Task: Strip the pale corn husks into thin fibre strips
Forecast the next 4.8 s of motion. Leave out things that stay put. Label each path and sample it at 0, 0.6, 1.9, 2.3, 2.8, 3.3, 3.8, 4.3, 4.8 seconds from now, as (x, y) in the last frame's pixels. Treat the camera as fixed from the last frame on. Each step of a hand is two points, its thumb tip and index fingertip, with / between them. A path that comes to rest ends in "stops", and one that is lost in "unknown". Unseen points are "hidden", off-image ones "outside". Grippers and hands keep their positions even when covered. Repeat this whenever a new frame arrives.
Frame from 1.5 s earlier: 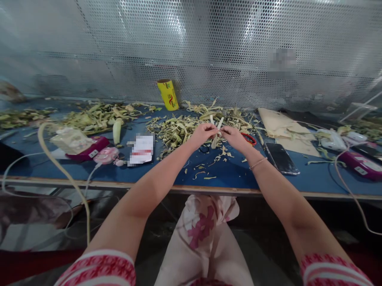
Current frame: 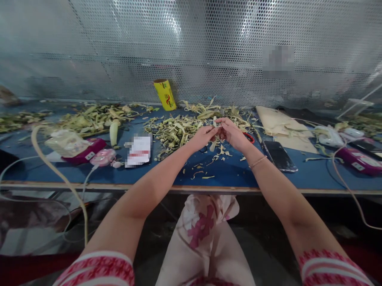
right hand: (220, 123)/(216, 122) (222, 121)/(217, 119) (219, 123)/(217, 125) (223, 117)/(218, 122) (216, 127)/(217, 126) (213, 129)/(219, 128) (213, 128)/(220, 131) (217, 121)/(220, 128) (218, 120)/(222, 127)

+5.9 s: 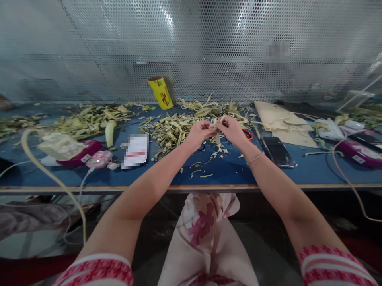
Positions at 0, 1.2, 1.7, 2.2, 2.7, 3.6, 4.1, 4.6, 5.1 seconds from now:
left hand: (218, 128)/(213, 126) (217, 132)/(212, 127) (220, 129)/(215, 128) (213, 118)/(209, 128) (211, 117)/(206, 128) unknown
right hand: (214, 123)/(220, 126) (218, 118)/(219, 125) (222, 117)/(218, 121) (215, 121)/(213, 125) (211, 124)/(209, 128) (217, 118)/(214, 118) (224, 111)/(220, 115) (219, 112)/(216, 123) (214, 117)/(216, 129)

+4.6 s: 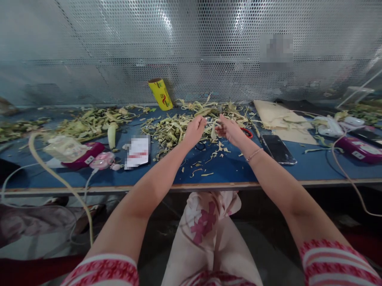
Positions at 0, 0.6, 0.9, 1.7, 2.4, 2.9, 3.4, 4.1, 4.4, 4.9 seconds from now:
left hand: (209, 119)/(204, 126) (210, 118)/(205, 127) (212, 119)/(208, 128) (214, 119)/(212, 123) (211, 118)/(206, 130) (211, 117)/(207, 127) (212, 115)/(207, 127) (214, 120)/(216, 122) (216, 122)/(216, 125) (218, 126)/(214, 130)
right hand: (218, 112)/(216, 123) (214, 117)/(216, 129) (213, 120)/(216, 127) (213, 120)/(214, 126) (211, 125)/(210, 128) (210, 118)/(212, 122) (210, 118)/(213, 123) (216, 117)/(223, 124) (215, 119)/(222, 125) (213, 122)/(217, 127)

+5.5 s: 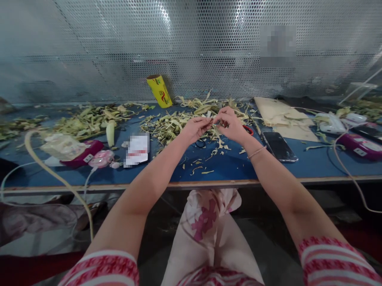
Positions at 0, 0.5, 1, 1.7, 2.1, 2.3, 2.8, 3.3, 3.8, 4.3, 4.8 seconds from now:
pale corn husk strip: (213, 122) (211, 123) (213, 124) (214, 121) (214, 121) (215, 121) (214, 126) (215, 127) (217, 130) (217, 128) (214, 129)
left hand: (211, 119)/(211, 120) (212, 121)/(211, 121) (213, 129)/(212, 129) (214, 122)/(212, 126) (213, 122)/(210, 125) (213, 123)/(211, 126) (215, 127)/(211, 129) (216, 122)/(215, 125) (216, 126)/(215, 129) (217, 130)/(216, 131) (215, 126)/(212, 126)
right hand: (216, 125)/(213, 123) (212, 129)/(210, 131) (212, 125)/(212, 129) (213, 117)/(216, 125) (216, 115)/(217, 120) (216, 115)/(217, 120) (216, 119)/(213, 121) (216, 121)/(208, 121) (217, 115)/(214, 119) (214, 118)/(213, 121) (212, 124)/(214, 126)

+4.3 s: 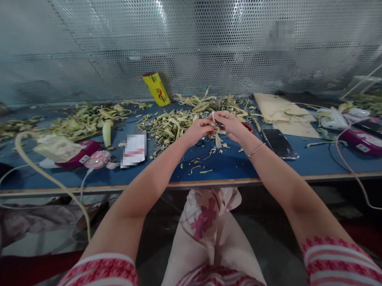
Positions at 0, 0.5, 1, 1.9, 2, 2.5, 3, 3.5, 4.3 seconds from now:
pale corn husk strip: (215, 126) (213, 127) (211, 123) (211, 119) stops
left hand: (216, 128)/(214, 129) (213, 124)/(210, 124) (212, 126)/(211, 122) (211, 123)/(209, 120) (211, 123)/(210, 120) (211, 122)/(209, 118) (211, 121)/(207, 119) (208, 119)/(205, 119) (205, 115)/(202, 115)

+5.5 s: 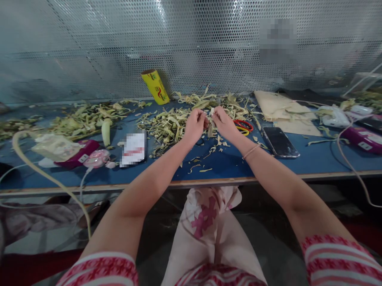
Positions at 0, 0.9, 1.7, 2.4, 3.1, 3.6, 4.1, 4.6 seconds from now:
pale corn husk strip: (210, 118) (209, 117) (212, 119) (216, 114) (207, 125) (204, 124) (207, 130) (206, 128)
left hand: (208, 110)/(205, 117) (211, 111)/(206, 117) (216, 124)/(208, 116) (213, 126)/(210, 115) (213, 115)/(208, 121) (207, 123)/(205, 122) (214, 121)/(206, 123) (210, 122)/(206, 122)
right hand: (210, 114)/(211, 118) (210, 117)/(209, 120) (212, 118)/(212, 119) (215, 107)/(217, 111) (209, 116)/(207, 119) (205, 122)/(202, 126) (208, 125)/(204, 127) (206, 124)/(206, 127)

